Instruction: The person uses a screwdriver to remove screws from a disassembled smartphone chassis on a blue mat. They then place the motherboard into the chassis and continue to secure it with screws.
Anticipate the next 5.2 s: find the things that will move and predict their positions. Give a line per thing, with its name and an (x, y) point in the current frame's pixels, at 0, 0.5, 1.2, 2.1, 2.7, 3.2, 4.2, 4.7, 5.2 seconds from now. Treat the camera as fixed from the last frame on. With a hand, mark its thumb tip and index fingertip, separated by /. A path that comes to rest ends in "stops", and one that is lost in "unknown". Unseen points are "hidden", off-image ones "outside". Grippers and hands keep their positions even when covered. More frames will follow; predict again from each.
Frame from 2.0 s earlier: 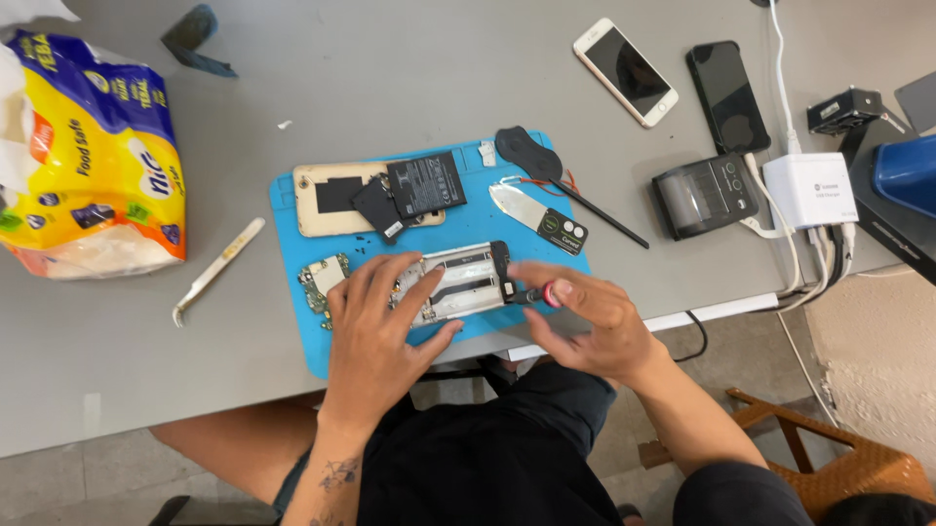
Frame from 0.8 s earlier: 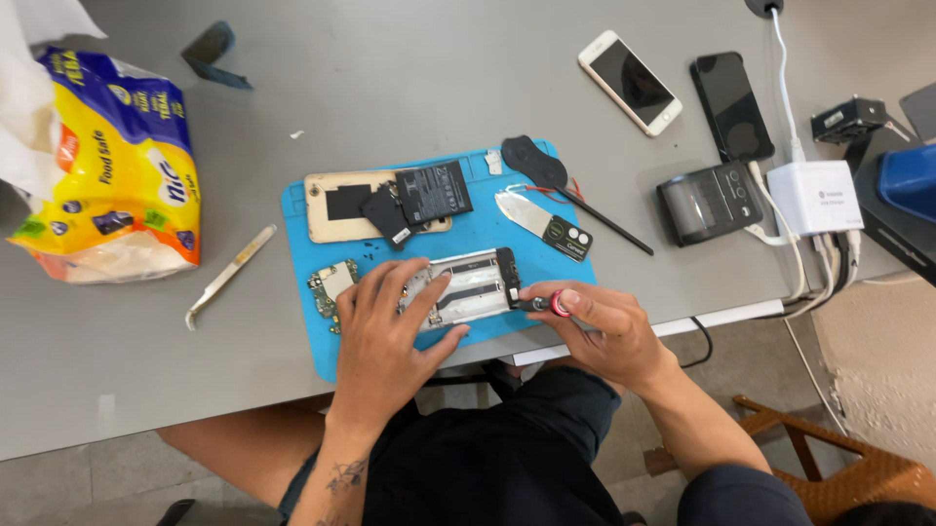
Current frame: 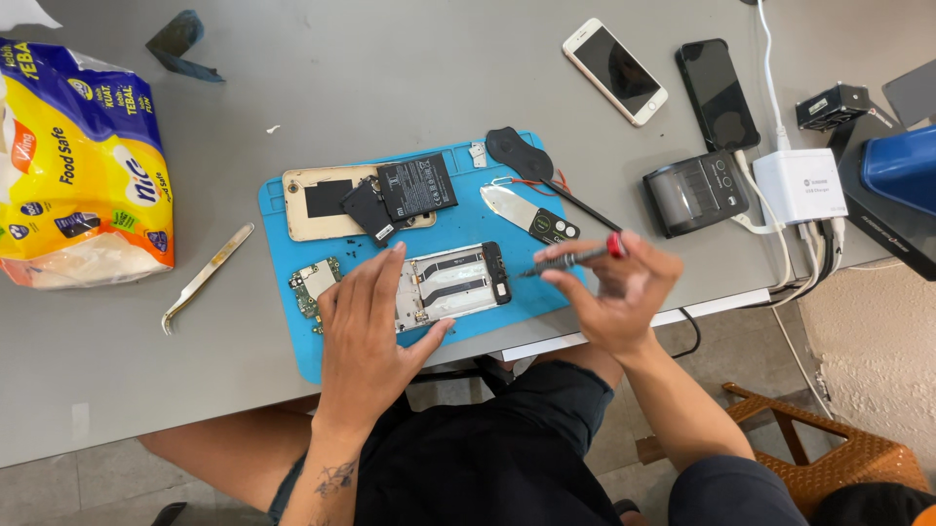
red-capped precision screwdriver: (573, 259) (538, 216) (511, 171) (469, 146) (489, 156) (503, 157) (495, 166) (492, 169) (486, 234)
green phone motherboard: (314, 286) (314, 286) (314, 286) (321, 292) (316, 300) (380, 286) (391, 292) (394, 291) (372, 289)
left hand: (450, 319)/(403, 247) (424, 340)/(350, 274) (342, 310)/(282, 259) (335, 330)/(295, 252) (339, 333)/(291, 268) (394, 312)/(368, 262) (396, 327)/(390, 256) (401, 328)/(386, 264) (384, 326)/(355, 257)
right hand: (546, 275)/(624, 229) (531, 231)/(567, 171) (499, 188)/(543, 120) (449, 169)/(497, 112) (481, 166)/(533, 114) (494, 165)/(545, 118) (479, 176)/(529, 122) (479, 179)/(527, 126) (491, 254)/(488, 197)

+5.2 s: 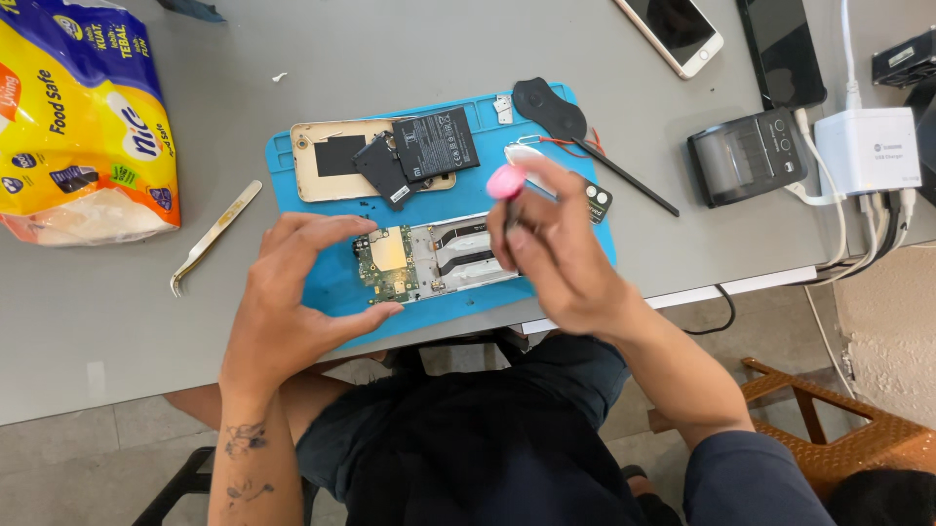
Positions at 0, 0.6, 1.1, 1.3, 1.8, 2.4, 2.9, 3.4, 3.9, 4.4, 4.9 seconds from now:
red-capped precision screwdriver: (512, 209) (468, 273) (499, 215) (467, 222) (459, 228) (461, 232) (453, 230) (443, 237) (456, 234) (500, 291) (486, 297)
green phone motherboard: (386, 264) (406, 281) (446, 237) (421, 246) (416, 258) (416, 264) stops
left hand: (398, 304)/(368, 230) (420, 322)/(381, 257) (397, 270)/(373, 235) (386, 260)/(381, 240) (378, 256)/(381, 254) (381, 253)/(382, 251) (380, 251)/(385, 252) (413, 306)/(398, 229) stops
right hand: (517, 230)/(517, 167) (425, 319)/(414, 221) (456, 232)/(453, 202) (436, 241)/(418, 200) (432, 253)/(419, 217) (432, 257)/(423, 226) (424, 258)/(419, 232) (411, 256)/(416, 225) (425, 236)/(432, 222) (515, 283)/(489, 288) (496, 294)/(469, 283)

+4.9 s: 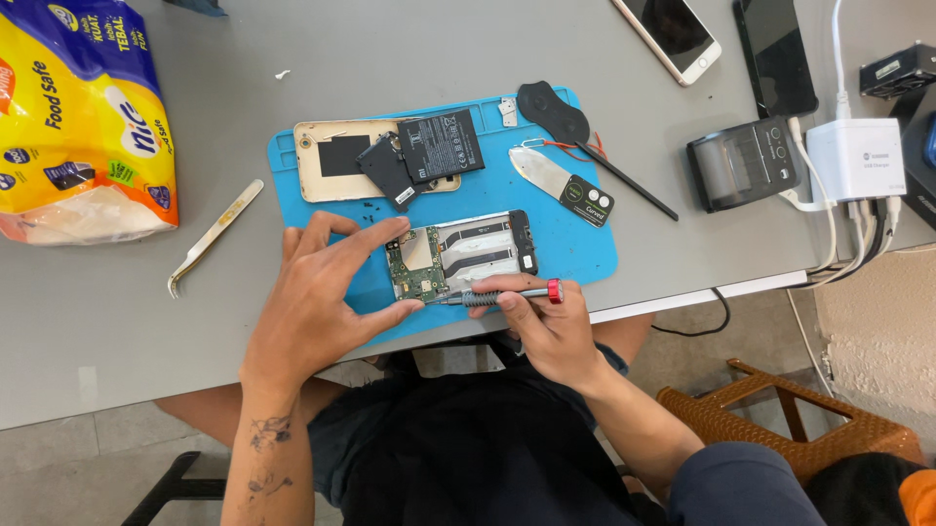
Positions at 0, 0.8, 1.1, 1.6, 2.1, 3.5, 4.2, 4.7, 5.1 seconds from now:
red-capped precision screwdriver: (494, 297) (525, 285) (508, 308) (505, 315) (488, 296) (497, 312) (487, 342) (488, 328) (489, 328)
left hand: (418, 306)/(404, 224) (416, 307)/(404, 230) (419, 306)/(404, 228) (419, 306)/(404, 228) (419, 305)/(404, 229) (423, 297)/(415, 250) stops
right hand: (505, 294)/(477, 283) (536, 287)/(515, 272) (505, 314)/(495, 289) (504, 333)/(500, 301) (482, 313)/(479, 283) (496, 332)/(488, 303) (482, 362)/(476, 333) (482, 348)/(477, 325) (481, 349)/(479, 322)

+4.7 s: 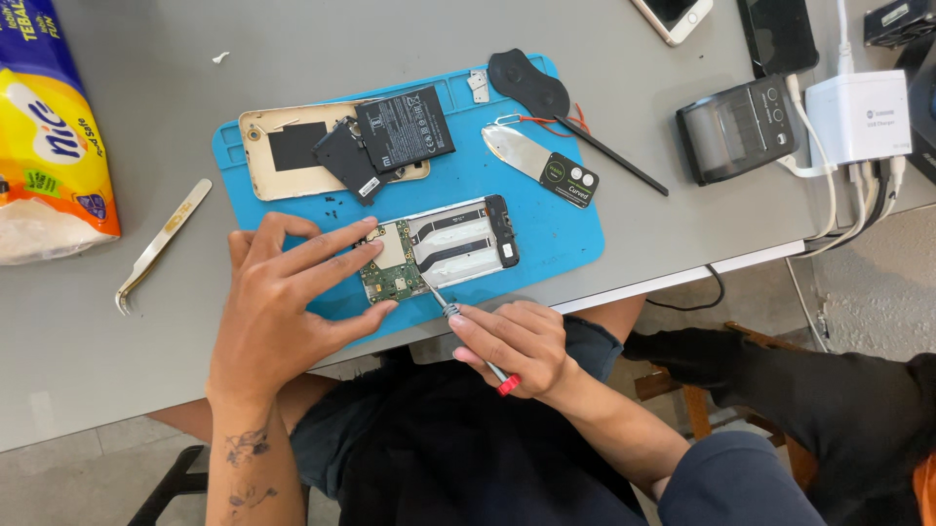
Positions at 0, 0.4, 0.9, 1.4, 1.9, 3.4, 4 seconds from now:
red-capped precision screwdriver: (465, 327) (466, 328) (465, 331) (464, 304) (457, 300) (472, 305) (462, 299)
right hand: (459, 349)/(453, 325) (458, 350)/(455, 322) (462, 354)/(455, 326) (468, 325)/(458, 295) (454, 319)/(451, 289) (475, 326)/(467, 296) (463, 320)/(456, 291)

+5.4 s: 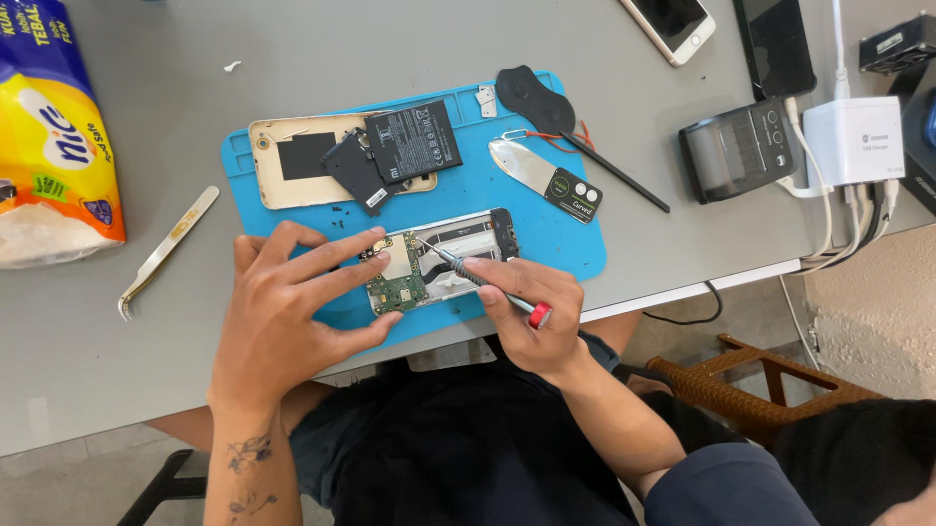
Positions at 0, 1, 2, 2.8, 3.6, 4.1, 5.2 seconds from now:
red-capped precision screwdriver: (480, 279) (494, 326) (464, 348) (480, 331) (486, 327) (478, 306) (564, 303)
right hand: (483, 289)/(474, 265) (506, 341)/(491, 318) (470, 369)/(452, 341) (483, 350)/(472, 323) (491, 344)/(482, 317) (481, 326)/(472, 298) (589, 340)/(553, 291)

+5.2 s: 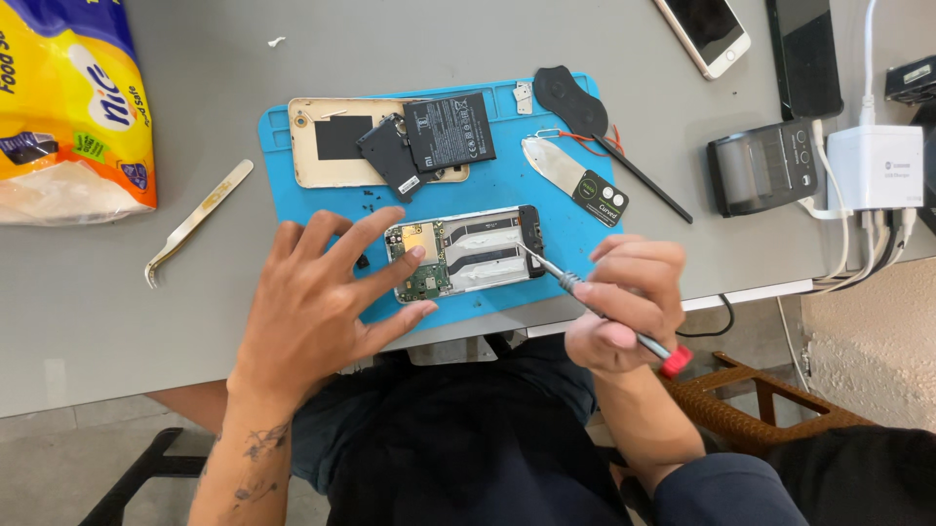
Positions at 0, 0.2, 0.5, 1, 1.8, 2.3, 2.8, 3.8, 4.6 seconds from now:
red-capped precision screwdriver: (597, 301) (509, 271) (484, 263) (474, 254) (467, 267) (490, 264) (500, 263) (500, 259) (525, 263)
left hand: (434, 303)/(417, 259) (430, 296)/(412, 257) (430, 298)/(416, 261) (419, 306)/(401, 274) (416, 313)/(396, 306) (415, 311)/(384, 313) (418, 315)/(416, 285) (412, 306)/(416, 286) (412, 312)/(429, 275)
right hand: (623, 338)/(584, 289) (490, 265)/(479, 252) (444, 272)/(429, 244) (442, 272)/(409, 235) (428, 274)/(416, 262) (439, 289)/(429, 251) (452, 275)/(435, 247) (446, 273)/(431, 237) (503, 261)/(493, 243)

